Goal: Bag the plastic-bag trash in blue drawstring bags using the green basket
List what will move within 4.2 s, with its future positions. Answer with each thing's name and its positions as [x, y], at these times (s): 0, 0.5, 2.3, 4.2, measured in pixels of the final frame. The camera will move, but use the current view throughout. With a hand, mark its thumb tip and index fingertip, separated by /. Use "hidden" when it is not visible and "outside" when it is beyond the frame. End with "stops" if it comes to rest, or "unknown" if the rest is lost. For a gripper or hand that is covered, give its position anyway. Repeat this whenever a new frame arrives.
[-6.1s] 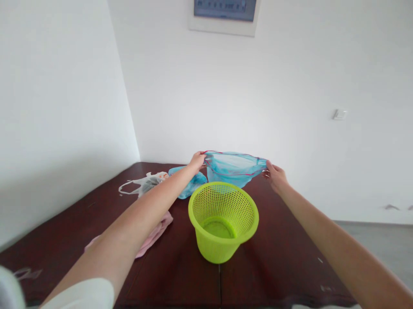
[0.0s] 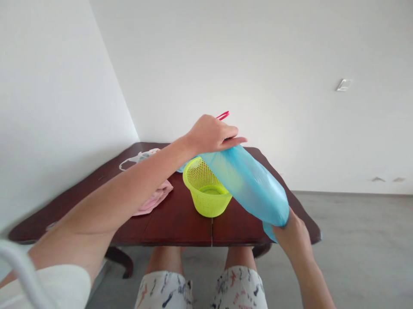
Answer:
empty blue drawstring bag: [250, 185] [269, 178] hidden [234, 161]
white and orange plastic bag: [146, 157] [146, 157] [146, 157] [164, 165]
left hand: [246, 143]/[225, 143] [239, 141]/[234, 146] [173, 215]/[179, 219] [169, 161]/[161, 159]
right hand: [275, 219]/[274, 210] [288, 217]/[290, 213] unknown

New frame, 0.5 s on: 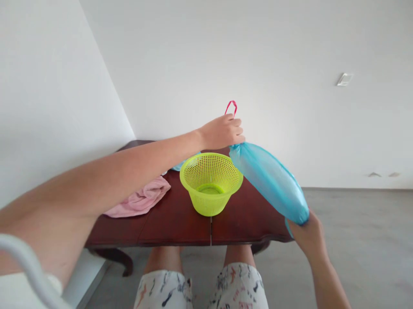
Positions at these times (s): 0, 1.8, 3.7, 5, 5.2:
empty blue drawstring bag: [270, 180] hidden [232, 160] stops
filled blue drawstring bag: [181, 165] [181, 165] [181, 165] [204, 142] [197, 137]
white and orange plastic bag: [140, 162] [140, 162] [160, 165] [170, 157] [170, 157]
left hand: [236, 139]/[232, 143] [170, 216]/[176, 220] [165, 160]/[157, 158] [208, 146]/[209, 145] [201, 134]/[200, 133]

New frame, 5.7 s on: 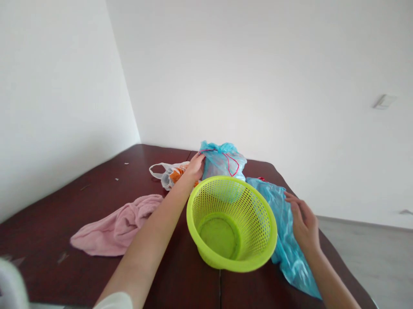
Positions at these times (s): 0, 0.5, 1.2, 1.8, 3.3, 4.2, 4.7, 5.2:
left hand: [210, 152]/[210, 152] [216, 162]/[217, 161] [220, 162]/[223, 162] [228, 172]/[229, 167] [223, 166]/[222, 166] [221, 162]/[224, 156] [230, 172]/[228, 172] [225, 166]/[221, 169]
right hand: [291, 203]/[284, 201] [232, 168]/[231, 161] [235, 161]/[235, 165] [229, 168]/[227, 170] [228, 167]/[229, 172] [233, 163]/[233, 165] [227, 168]/[228, 169] [229, 165]/[233, 169]

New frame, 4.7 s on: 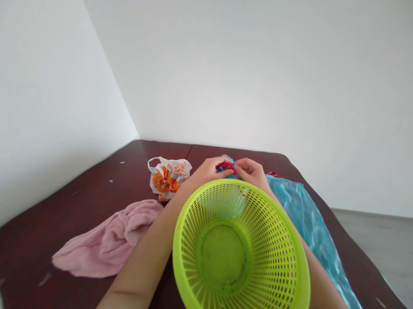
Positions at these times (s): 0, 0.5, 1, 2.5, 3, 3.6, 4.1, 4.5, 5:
left hand: [236, 171]/[233, 171] [229, 164]/[224, 167] [226, 162]/[224, 162] [220, 148]/[218, 152] [233, 162]/[228, 163] [237, 167]/[233, 163] [234, 164]/[232, 167] [233, 159]/[227, 165] [235, 164]/[231, 171]
right hand: [232, 167]/[234, 167] [234, 163]/[239, 167] [236, 162]/[236, 158] [241, 161]/[243, 162] [236, 163]/[239, 165] [231, 169]/[235, 165] [229, 169]/[234, 165] [234, 163]/[234, 168] [230, 168]/[234, 170]

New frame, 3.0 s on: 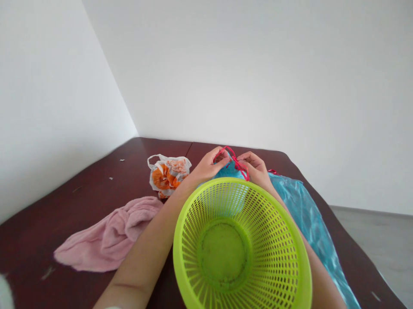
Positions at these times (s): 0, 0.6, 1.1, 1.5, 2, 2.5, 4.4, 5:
filled blue drawstring bag: [229, 171] [229, 172] [229, 172] [229, 172] [228, 172] [224, 168] [223, 165] [222, 160]
left hand: [233, 159]/[228, 160] [237, 165]/[233, 161] [234, 162]/[232, 165] [233, 156]/[227, 162] [235, 161]/[231, 168] [211, 138]/[210, 145] unknown
right hand: [236, 160]/[239, 162] [231, 166]/[235, 162] [229, 166]/[234, 162] [234, 160]/[234, 165] [230, 165]/[234, 167] unknown

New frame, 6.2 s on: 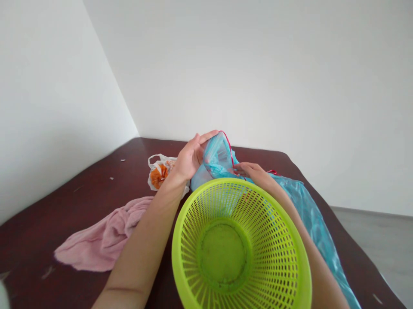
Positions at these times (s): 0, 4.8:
left hand: [200, 131]/[218, 133] [174, 140]/[175, 122]
right hand: [236, 164]/[231, 169] [239, 158]/[230, 160]

